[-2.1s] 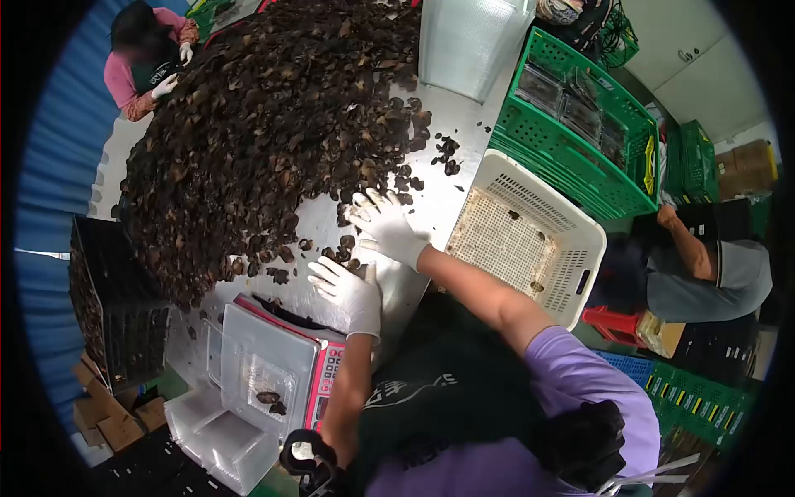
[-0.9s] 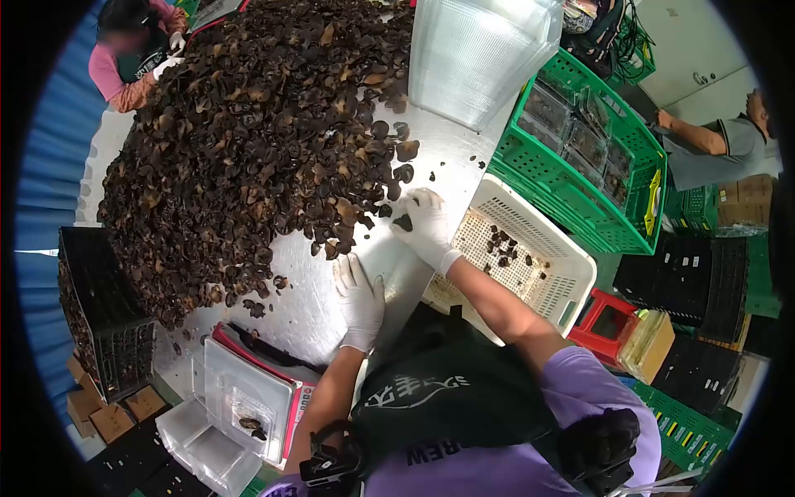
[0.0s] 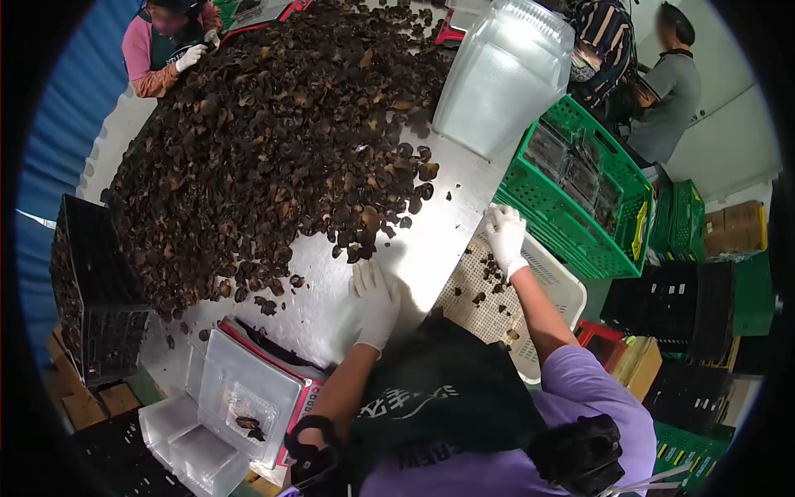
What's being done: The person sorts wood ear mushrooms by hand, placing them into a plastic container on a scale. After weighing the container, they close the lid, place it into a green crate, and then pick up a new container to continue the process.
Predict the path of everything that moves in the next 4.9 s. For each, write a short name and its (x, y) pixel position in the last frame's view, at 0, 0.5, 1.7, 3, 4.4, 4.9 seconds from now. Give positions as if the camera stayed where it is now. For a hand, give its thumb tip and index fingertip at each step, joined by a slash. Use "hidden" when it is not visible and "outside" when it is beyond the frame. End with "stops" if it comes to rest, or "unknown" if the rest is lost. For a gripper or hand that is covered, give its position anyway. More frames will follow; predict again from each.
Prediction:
loose cluster of wood ear mushrooms: hidden (371, 232) (380, 233) (359, 246) (375, 238) (375, 246)
right hand: (487, 223)/(489, 214) (354, 232)/(353, 217) (366, 186)/(369, 177) (367, 211)/(368, 204) (411, 213)/(398, 205) (370, 205)/(367, 191)

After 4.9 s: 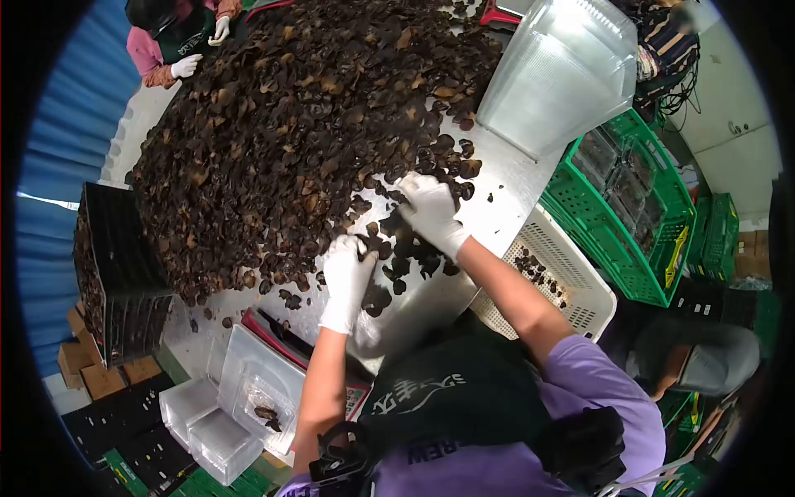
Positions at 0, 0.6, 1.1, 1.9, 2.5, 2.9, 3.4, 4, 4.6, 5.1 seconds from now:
handful of wood ear mushrooms: (361, 251) (370, 274) (396, 262) (426, 158) (385, 237) (369, 313) (254, 411) (261, 403) stops
handful of wood ear mushrooms: hidden (483, 162) (448, 142) (444, 130) (469, 192) (445, 245) (269, 400) (270, 409) stops
left hand: (372, 255)/(358, 249) (377, 268)/(374, 257) (395, 240)/(405, 239) (436, 157)/(430, 154) (379, 211)/(387, 214) (365, 300)/(374, 294) (256, 412)/(254, 412) (319, 417)/(298, 406) (408, 337)/(388, 317) (368, 304)/(357, 296)
right hand: (404, 205)/(402, 190) (476, 165)/(483, 159) (442, 141)/(446, 134) (442, 129)/(436, 117) (468, 166)/(461, 164) (437, 218)/(423, 235) (265, 423)/(269, 419) (405, 315)/(390, 295) (383, 275)/(373, 265) (440, 257)/(441, 248)

